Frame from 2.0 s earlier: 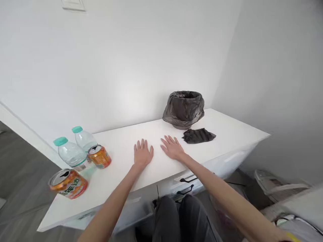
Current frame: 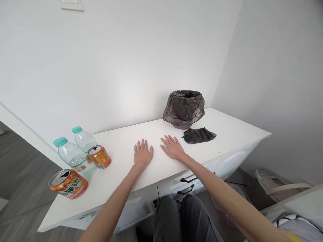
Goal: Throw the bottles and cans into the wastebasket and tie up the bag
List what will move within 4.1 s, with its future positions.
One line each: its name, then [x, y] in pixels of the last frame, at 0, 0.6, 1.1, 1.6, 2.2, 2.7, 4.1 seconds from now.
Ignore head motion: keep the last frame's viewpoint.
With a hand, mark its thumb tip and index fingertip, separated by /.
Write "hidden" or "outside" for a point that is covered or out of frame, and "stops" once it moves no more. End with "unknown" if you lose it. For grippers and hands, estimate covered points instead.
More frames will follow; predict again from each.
mauve wastebasket: [185, 111] [185, 111] [182, 113] [171, 114] [153, 139] [157, 139] [157, 139]
black trash bag: [184, 108] [184, 108] [178, 111] [168, 113] [150, 142] [157, 136] [157, 136]
clear bottle with teal cap: [86, 141] [86, 141] [86, 141] [86, 141] [86, 141] [86, 141] [137, 108]
left hand: [151, 147]/[146, 141] [152, 150]/[146, 143] [152, 152]/[146, 145] [152, 154]/[146, 146] [151, 178]/[146, 167] [115, 199]/[117, 181] [148, 91]/[142, 85]

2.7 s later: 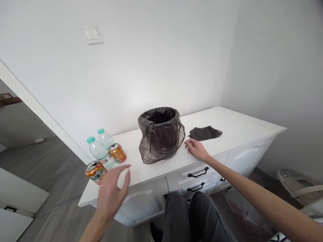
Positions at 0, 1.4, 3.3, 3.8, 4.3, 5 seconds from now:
clear bottle with teal cap: [106, 141] [145, 109] hidden hidden hidden hidden
clear bottle with teal cap: [99, 152] [99, 152] [122, 101] [164, 119] hidden hidden
orange soda can: [118, 153] [118, 153] [118, 153] [118, 153] [118, 153] [154, 113]
left hand: [131, 180]/[132, 167] [149, 97]/[146, 92] [108, 92]/[99, 82] [168, 111]/[165, 108] [125, 143]/[119, 138] [153, 112]/[146, 102]

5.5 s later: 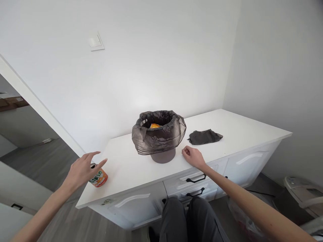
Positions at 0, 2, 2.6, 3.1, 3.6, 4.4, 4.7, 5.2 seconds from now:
left hand: [106, 158]/[102, 152] [131, 149]/[129, 146] [132, 161]/[130, 155] stops

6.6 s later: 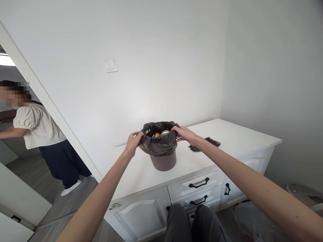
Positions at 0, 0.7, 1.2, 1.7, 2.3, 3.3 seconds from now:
black trash bag: [159, 141] [154, 132] [155, 140] [158, 145] [152, 125] [158, 127]
left hand: [146, 134]/[142, 133] [124, 131]/[117, 124] [109, 154]/[88, 151] [134, 155]/[142, 154] [136, 118]/[139, 118] unknown
right hand: [171, 130]/[173, 133] [180, 118]/[187, 116] [197, 133]/[204, 137] [178, 162]/[178, 150] [168, 113]/[166, 116] [169, 113]/[166, 110]

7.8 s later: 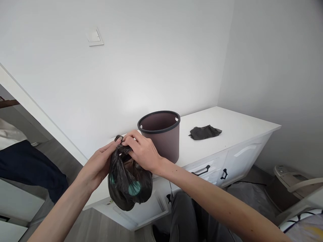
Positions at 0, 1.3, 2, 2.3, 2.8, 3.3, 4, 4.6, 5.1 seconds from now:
black trash bag: [129, 177] [131, 212] [209, 113] [192, 113] [187, 115] stops
right hand: [131, 145]/[123, 147] [139, 189]/[146, 189] [217, 105]/[218, 107] [194, 110]/[194, 110] [182, 124]/[183, 122] [185, 145]/[181, 140] [182, 146]/[180, 141] [198, 139]/[200, 129] [197, 141]/[198, 135]

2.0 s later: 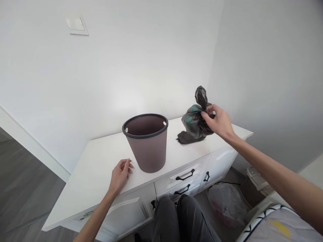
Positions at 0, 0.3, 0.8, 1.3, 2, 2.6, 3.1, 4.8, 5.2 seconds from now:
black trash bag: [197, 120] [181, 118] [177, 120] stops
spare black trash bag: [190, 138] [190, 138] [190, 138] [190, 138] [190, 138] [190, 138] [192, 136] [192, 195] [171, 183]
left hand: [133, 158]/[133, 163] [133, 158]/[134, 165] [135, 159]/[136, 166] [135, 159]/[136, 164] [134, 158]/[134, 164] [134, 160]/[135, 165] [134, 159]/[135, 165] [166, 189]/[172, 185] [139, 171]/[138, 160]
right hand: [204, 113]/[206, 114] [183, 116]/[183, 115] [171, 129]/[172, 126] [173, 151]/[170, 144] [170, 151]/[168, 146] [186, 144]/[188, 135] [185, 146]/[186, 140] [227, 183]/[201, 177] [198, 179]/[186, 181]

